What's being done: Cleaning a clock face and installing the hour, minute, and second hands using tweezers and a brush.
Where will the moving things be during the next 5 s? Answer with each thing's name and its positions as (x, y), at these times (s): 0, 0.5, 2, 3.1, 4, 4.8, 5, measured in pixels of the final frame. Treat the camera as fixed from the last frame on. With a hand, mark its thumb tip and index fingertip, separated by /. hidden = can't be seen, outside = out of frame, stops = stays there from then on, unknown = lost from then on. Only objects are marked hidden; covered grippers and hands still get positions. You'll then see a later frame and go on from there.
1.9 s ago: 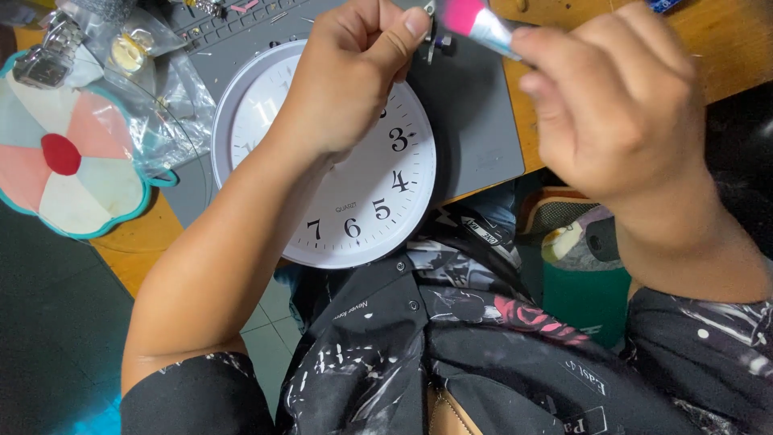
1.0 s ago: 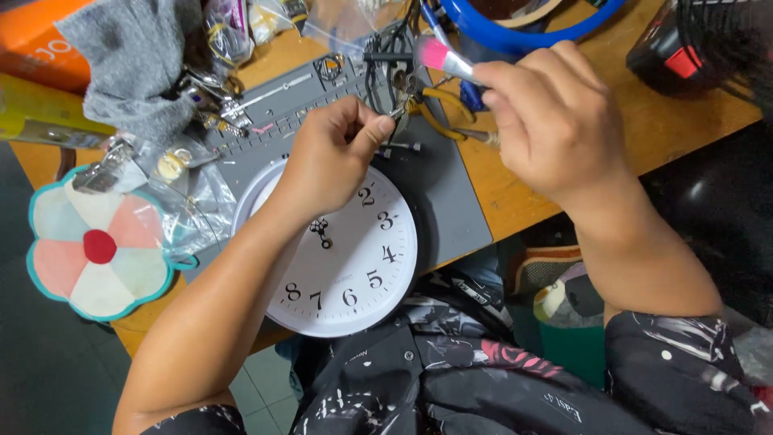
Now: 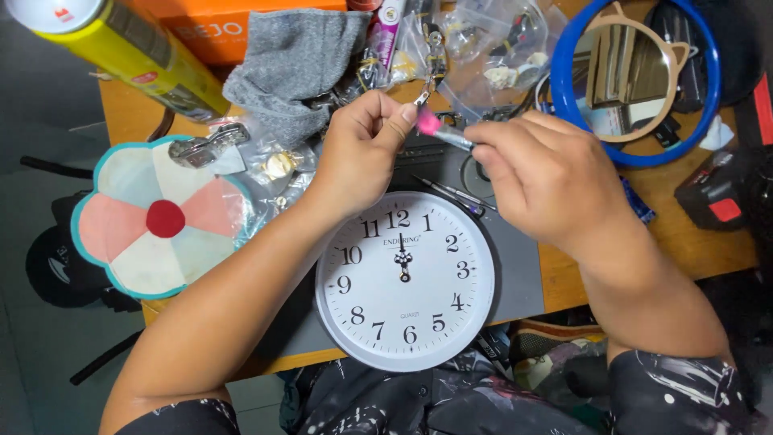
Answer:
pink-bristled brush: (459, 140) (393, 149) (436, 329) (499, 216) stops
metal tweezers: (418, 104) (323, 202) (380, 280) (395, 337) (289, 298) (309, 322) (308, 324)
ornate black minute hand: (430, 82) hidden hidden (412, 319) (400, 254) (399, 243) (392, 247)
left hand: (413, 109)/(402, 133) (316, 202)/(318, 216) (378, 276)/(385, 292) (388, 335)/(379, 351) (278, 307)/(292, 296) (309, 325)/(312, 313) (308, 327)/(312, 312)
right hand: (489, 140)/(476, 128) (434, 165)/(416, 153) (484, 349)/(459, 323) (433, 305)/(420, 309) (432, 276)/(424, 265) (418, 275)/(416, 266) (419, 275)/(417, 265)

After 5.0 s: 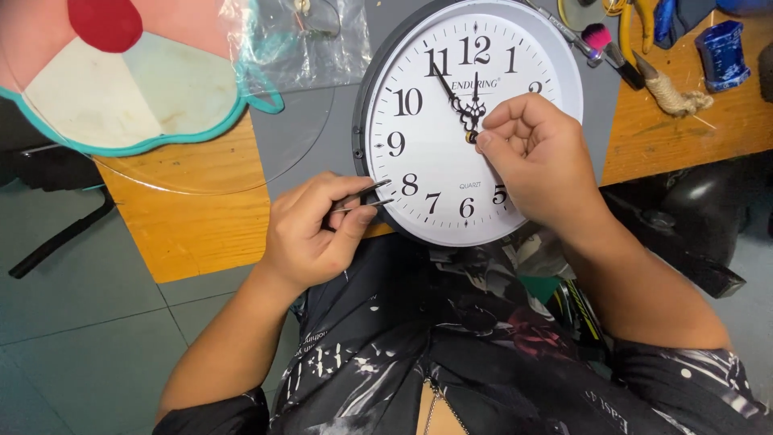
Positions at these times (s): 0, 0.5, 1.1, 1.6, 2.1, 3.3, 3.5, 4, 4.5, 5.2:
metal tweezers: (364, 197) (360, 192) (365, 184) (367, 180) (369, 177) (368, 177) (369, 176) (370, 176) (373, 177) (463, 197)
ornate black minute hand: (455, 101) (457, 102) (464, 94) (486, 85) (480, 84) (481, 79) (480, 79) (475, 80) (476, 83) (476, 91)
left hand: (366, 201)/(368, 182) (361, 196)/(363, 180) (369, 191)/(361, 175) (371, 189)/(363, 171) (372, 186)/(363, 170) (374, 183)/(362, 168) (375, 183)/(364, 167) (376, 181)/(364, 166) (380, 183)/(367, 168) (467, 185)/(472, 142)
right hand: (490, 140)/(488, 127) (485, 141)/(481, 133) (479, 142)/(488, 130) (479, 136)/(491, 130) (479, 136)/(492, 127) (483, 130)/(490, 131) (481, 130)/(489, 136) (477, 132)/(489, 141) (478, 135)/(491, 144) (489, 170)/(497, 137)

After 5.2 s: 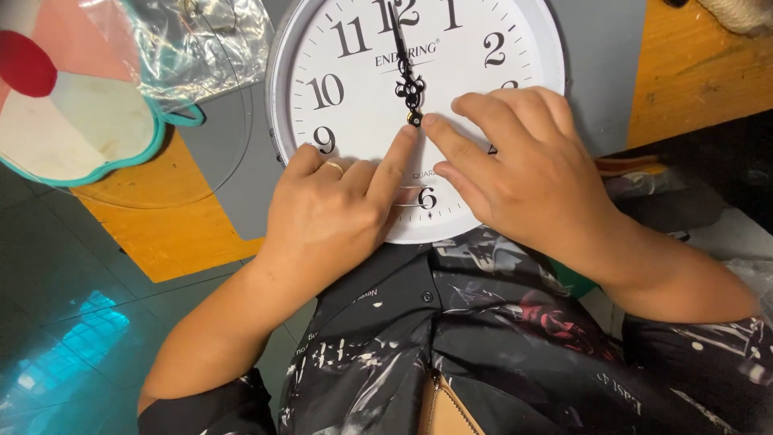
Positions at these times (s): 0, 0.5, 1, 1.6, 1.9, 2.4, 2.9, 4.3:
metal tweezers: (405, 196) (409, 188) (411, 189) (412, 189) (411, 189) (414, 191) (413, 194) (398, 140)
left hand: (411, 179)/(408, 129) (415, 176)/(409, 122) (414, 176)/(406, 122) (414, 175)/(406, 121) (411, 174)/(404, 121) (411, 174)/(406, 120) (411, 178)/(415, 127) (394, 141)/(377, 104)
right hand: (441, 157)/(432, 121) (438, 148)/(427, 125) (444, 139)/(422, 123) (443, 140)/(423, 122) (444, 138)/(423, 123) (445, 144)/(427, 122) (450, 133)/(421, 121) outside

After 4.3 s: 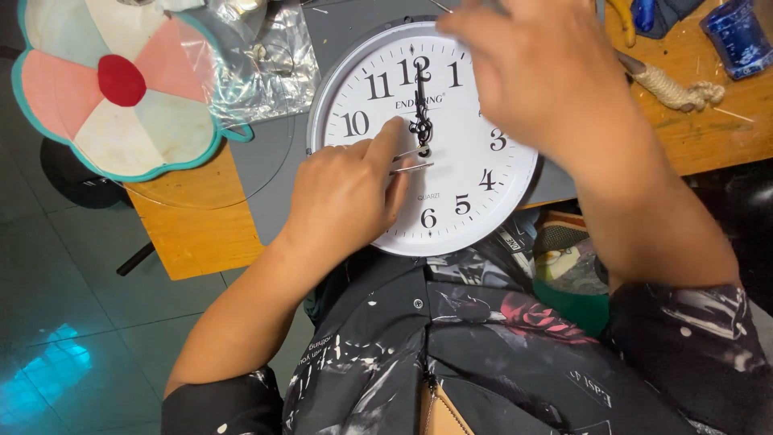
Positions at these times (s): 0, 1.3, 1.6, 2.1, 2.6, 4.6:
round white-faced wall clock: (423, 140) (438, 133) (437, 194) (455, 195) (445, 185) (426, 114)
metal tweezers: (408, 162) (264, 177) (115, 260) (134, 245) (147, 231) (316, 191)
ornate black minute hand: (422, 109) (418, 115) hidden hidden hidden (422, 76)
left hand: (405, 163)/(394, 133) (284, 179)/(287, 167) (141, 234)/(163, 217) (158, 224)/(181, 209) (174, 214)/(201, 202) (319, 206)/(334, 179)
right hand: (485, 38)/(445, 24) (552, 148)/(561, 111) (510, 274)/(488, 263) (558, 304)/(543, 264) (518, 280)/(508, 270) outside

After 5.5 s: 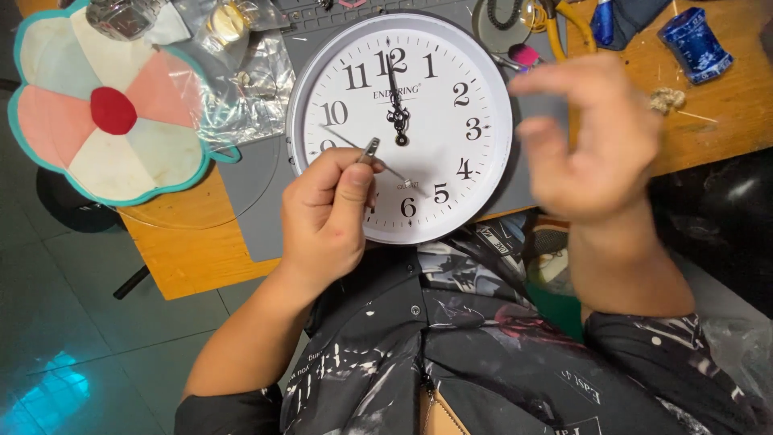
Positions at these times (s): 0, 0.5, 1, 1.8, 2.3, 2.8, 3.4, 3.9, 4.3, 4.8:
pink-bristled brush: (529, 59) (529, 59) (529, 59) (529, 59) (529, 59) (546, 70) (438, 176) (491, 103) (501, 81) (485, 83)
metal tweezers: (367, 155) (359, 111) (364, 122) (399, 155) (422, 175) (403, 189) stops
thin second hand: (377, 162) (384, 145) (410, 127) (506, 205) (509, 184) (451, 172) (424, 142) (399, 139) (401, 134) (355, 106)
left hand: (360, 167)/(375, 175) (356, 125)/(372, 139) (366, 150)/(376, 146) (448, 209)/(439, 162) (438, 197)/(435, 186) (412, 187)/(405, 176) (364, 161)/(367, 154) (338, 176)/(349, 174) (351, 174)/(351, 172) (360, 118)/(347, 111)
right hand: (533, 118)/(531, 80) (454, 177)/(463, 133) (435, 161)/(436, 156) (459, 199)/(457, 175) (466, 194)/(465, 178) (530, 106)/(542, 71) (469, 183)/(467, 162) (512, 119)/(507, 112) (523, 88)/(516, 83) (510, 104)/(499, 83)

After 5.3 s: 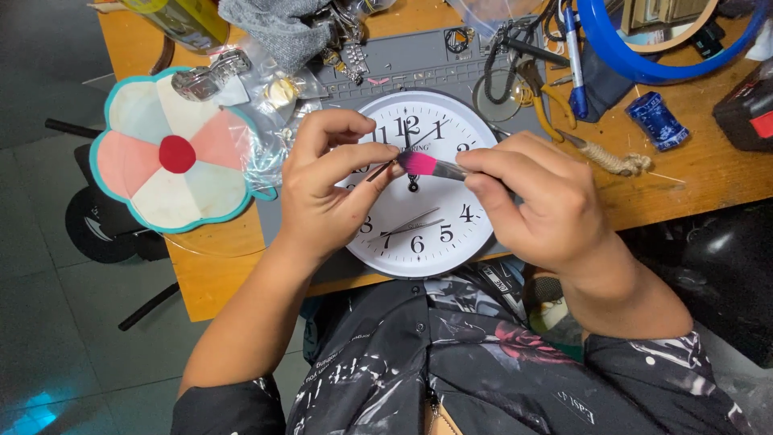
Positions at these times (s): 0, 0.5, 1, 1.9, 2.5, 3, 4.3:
pink-bristled brush: (453, 172) (430, 140) (450, 125) (471, 176) (541, 166) (567, 150) (567, 150)
metal tweezers: (413, 225) (413, 225) (413, 225) (413, 225) (413, 225) hidden (357, 255)
thin second hand: (408, 150) (422, 114) (402, 111) (413, 98) (398, 137) (432, 158) (438, 155)
left hand: (398, 164)/(394, 152) (383, 125)/(383, 117) (383, 128)/(387, 122) (404, 128)/(407, 122) (392, 156)/(394, 163) (417, 191)/(425, 192) (341, 267)/(333, 259)
right hand: (477, 168)/(469, 152) (444, 161)/(445, 135) (464, 148)/(465, 129) (495, 174)/(494, 159) (552, 170)/(545, 160) (463, 222)/(463, 204) (438, 196)/(441, 208)

